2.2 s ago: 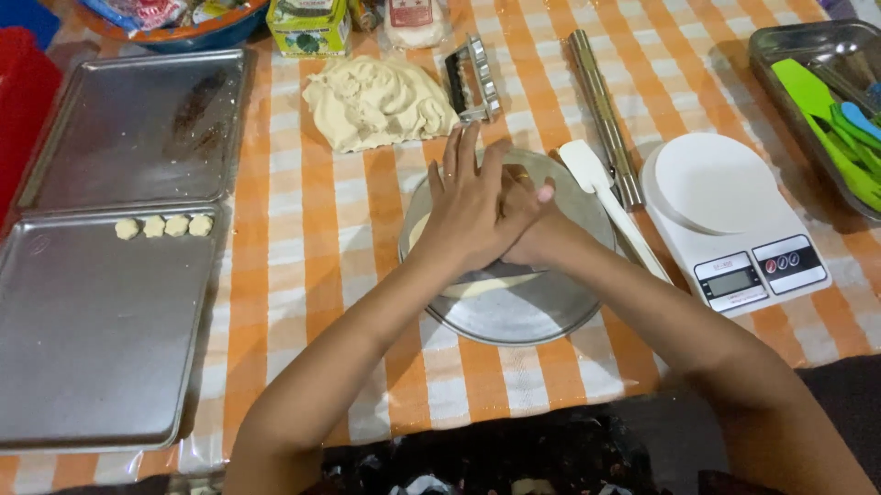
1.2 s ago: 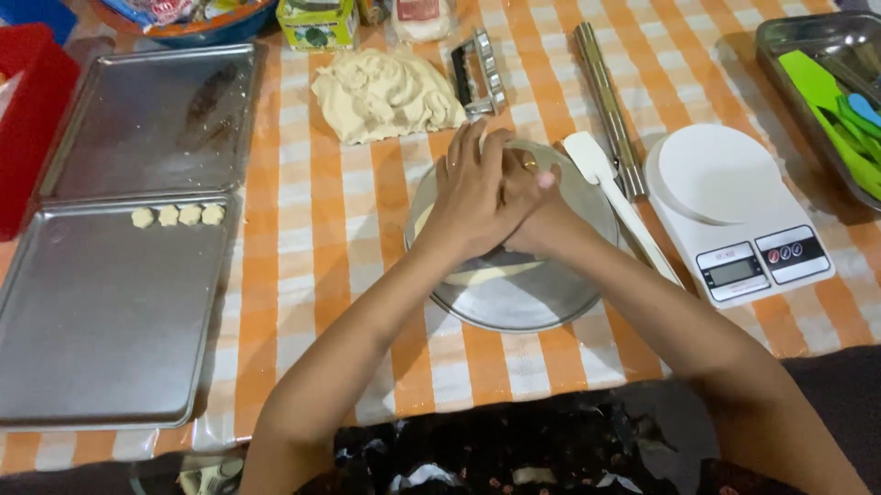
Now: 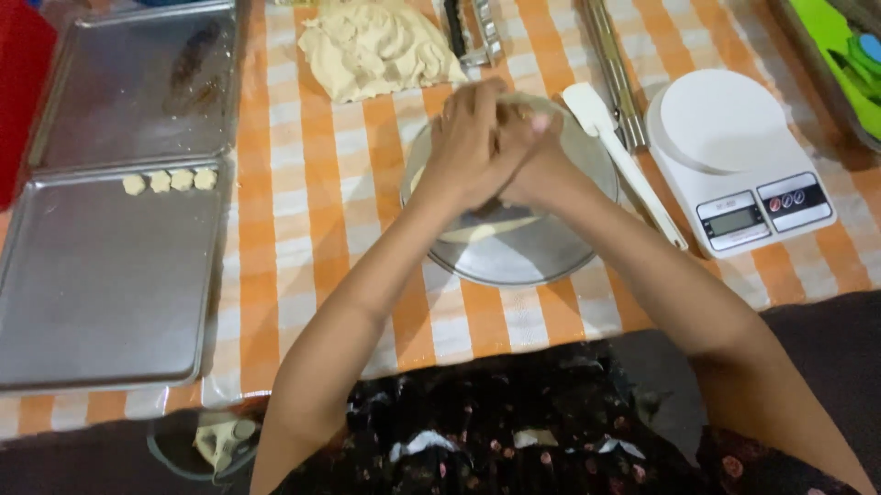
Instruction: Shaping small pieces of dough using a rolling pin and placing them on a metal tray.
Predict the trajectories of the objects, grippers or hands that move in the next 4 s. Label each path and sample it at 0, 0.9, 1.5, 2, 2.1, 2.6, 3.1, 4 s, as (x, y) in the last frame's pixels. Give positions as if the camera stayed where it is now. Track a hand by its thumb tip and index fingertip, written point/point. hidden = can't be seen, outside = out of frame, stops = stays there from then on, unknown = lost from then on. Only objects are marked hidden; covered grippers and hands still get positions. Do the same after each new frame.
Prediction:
metal cookie cutter with black handle: (491, 210) (494, 199) (494, 199) (507, 202) (506, 202) (504, 206) (511, 205) (512, 205)
rolled sheet of dough: (479, 228) (479, 228) (487, 170) (460, 194) (460, 194) (461, 198) (464, 200) (491, 138)
left hand: (530, 118)/(510, 89) (444, 127)/(424, 129) (464, 176)/(452, 155) (524, 154)/(506, 151) (523, 154)/(505, 151) (522, 155)/(508, 150) (527, 156)/(512, 149) (518, 172)/(508, 178)
right hand: (464, 154)/(463, 110) (527, 86)/(514, 74) (504, 174)/(509, 153) (500, 173)/(495, 157) (497, 172)/(493, 160) (493, 177)/(486, 169) (508, 177)/(494, 170) (479, 139)/(502, 137)

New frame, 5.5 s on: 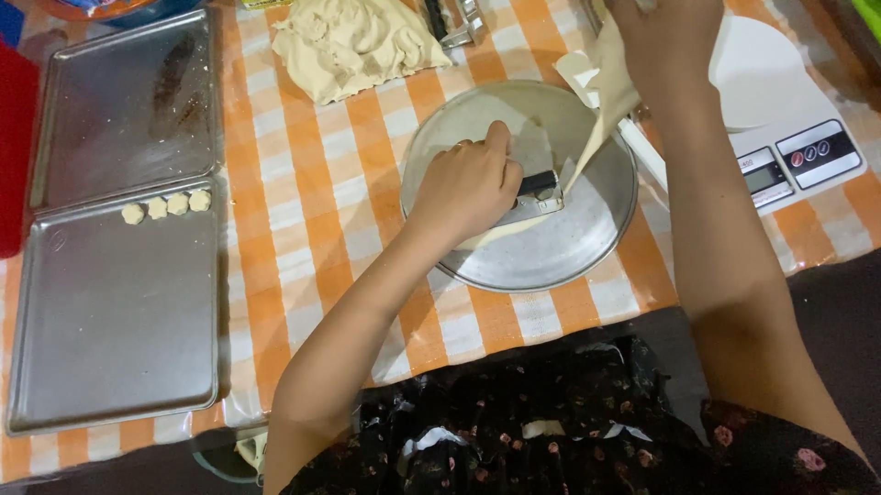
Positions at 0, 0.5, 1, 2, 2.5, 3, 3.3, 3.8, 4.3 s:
rolled sheet of dough: hidden hidden (780, 167) (462, 157) (668, 53) (605, 123) stops
left hand: (505, 161)/(501, 161) (503, 163)/(503, 161) (503, 159)/(502, 164) (517, 184)/(509, 180) (481, 134)/(497, 108) (495, 143)/(502, 122) (498, 140)/(504, 123) stops

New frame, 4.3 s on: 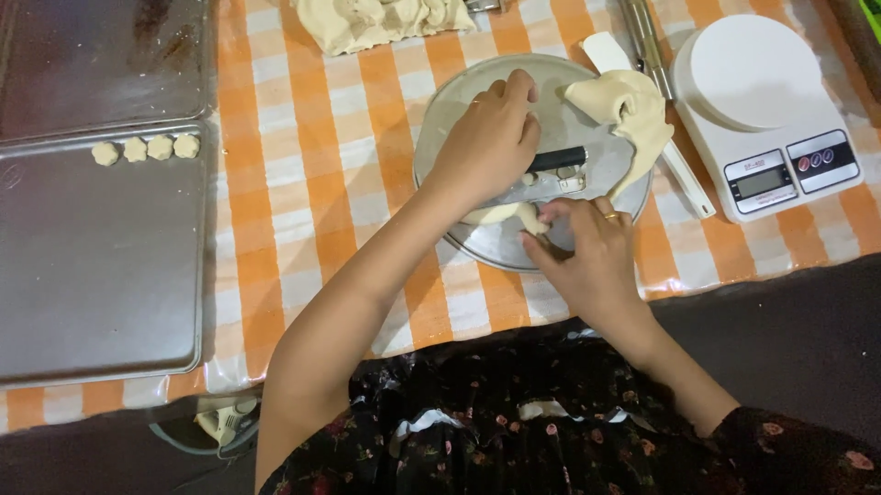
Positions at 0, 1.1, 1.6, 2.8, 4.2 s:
rolled sheet of dough: (628, 110) (628, 110) (628, 110) (619, 100) (748, 62)
left hand: (528, 118)/(530, 105) (530, 119)/(530, 109) (523, 119)/(528, 113) (530, 105)/(540, 107) (558, 129)/(546, 119)
right hand: (526, 238)/(547, 219) (481, 267)/(498, 249) (475, 266)/(483, 235) (619, 126)/(647, 91) (756, 90)/(763, 29)

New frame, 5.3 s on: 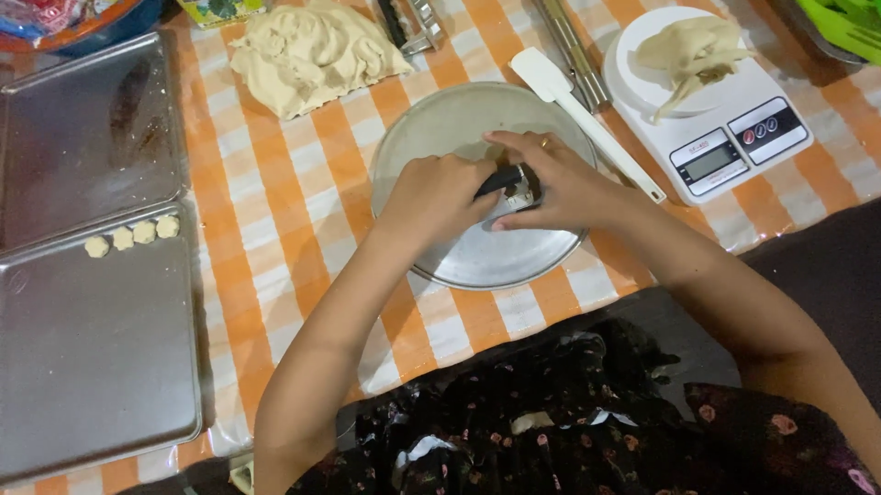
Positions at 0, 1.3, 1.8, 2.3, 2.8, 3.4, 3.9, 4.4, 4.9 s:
metal cookie cutter with black handle: (490, 193) (412, 132) (337, 156) (354, 170) stops
flower-shaped dough piece: hidden (414, 221) (414, 221) (414, 221) (416, 220) (423, 226) (230, 184) (62, 255) (72, 251)
left hand: (497, 192)/(477, 198) (417, 128)/(404, 141) (342, 132)/(326, 153) (416, 225)/(416, 172) (431, 241)/(426, 202) (434, 239)/(428, 219) (249, 197)/(237, 175) (58, 254)/(52, 258) (68, 250)/(65, 252)
right hand: (499, 233)/(487, 136) (493, 222)/(487, 119) (505, 224)/(493, 117) (476, 89)/(480, 36) (487, 117)/(492, 64) (508, 93)/(522, 40) (505, 92)/(519, 38) (506, 96)/(513, 59) (502, 100)/(501, 70)

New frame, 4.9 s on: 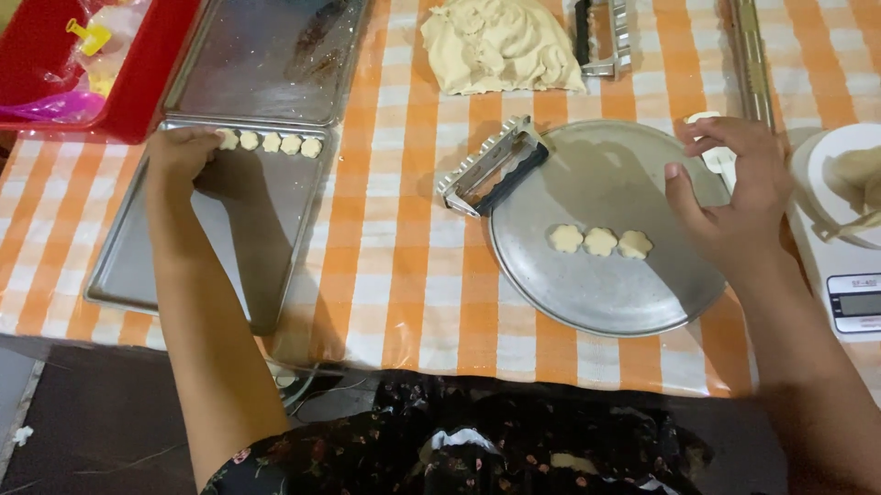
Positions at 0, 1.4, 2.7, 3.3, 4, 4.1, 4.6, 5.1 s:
flower-shaped dough piece: (566, 238) (566, 249) (188, 117) (200, 137) stops
flower-shaped dough piece: (600, 241) (600, 251) (640, 194) (636, 193) (612, 210) (603, 216) (527, 181) (151, 123)
left hand: (222, 136)/(219, 137) (561, 270)/(570, 239) (191, 115)/(181, 108) (189, 136)/(188, 134) (405, 143)/(401, 121) (509, 204)/(509, 151) (511, 188)/(518, 154) (142, 132)/(141, 129)
right hand: (679, 159)/(698, 131) (596, 274)/(598, 245) (642, 211)/(651, 180) (639, 211)/(647, 181) (620, 217)/(628, 191) (612, 222)/(621, 194) (600, 229)/(603, 198) (620, 218)/(618, 207)

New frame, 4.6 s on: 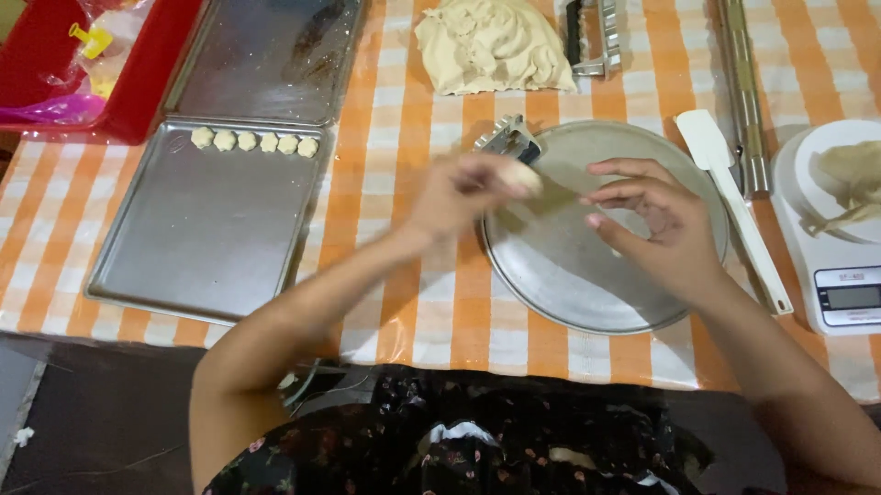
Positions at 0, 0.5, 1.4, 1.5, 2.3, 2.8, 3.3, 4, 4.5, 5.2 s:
flower-shaped dough piece: (519, 177) (152, 124) hidden hidden hidden hidden hidden hidden hidden hidden
flower-shaped dough piece: (622, 243) (622, 243) (622, 243) (622, 243) (637, 246) (614, 261) (285, 129) (305, 164) (317, 165) (317, 165)
left hand: (503, 184)/(510, 151) (143, 133)/(142, 130) (159, 127)/(172, 139) (158, 109)/(160, 106) (635, 252)/(628, 236) (604, 263)/(621, 267) (284, 124)/(280, 115) (303, 157)/(305, 156) (338, 168)/(328, 139) (594, 268)/(596, 242)
right hand: (590, 222)/(592, 192) (608, 211)/(607, 200) (633, 188)/(634, 181) (660, 169)/(662, 163) (764, 113)/(770, 105) (723, 129)/(725, 122) (696, 138)/(695, 139) (696, 139)/(693, 146) outside (858, 174)/outside

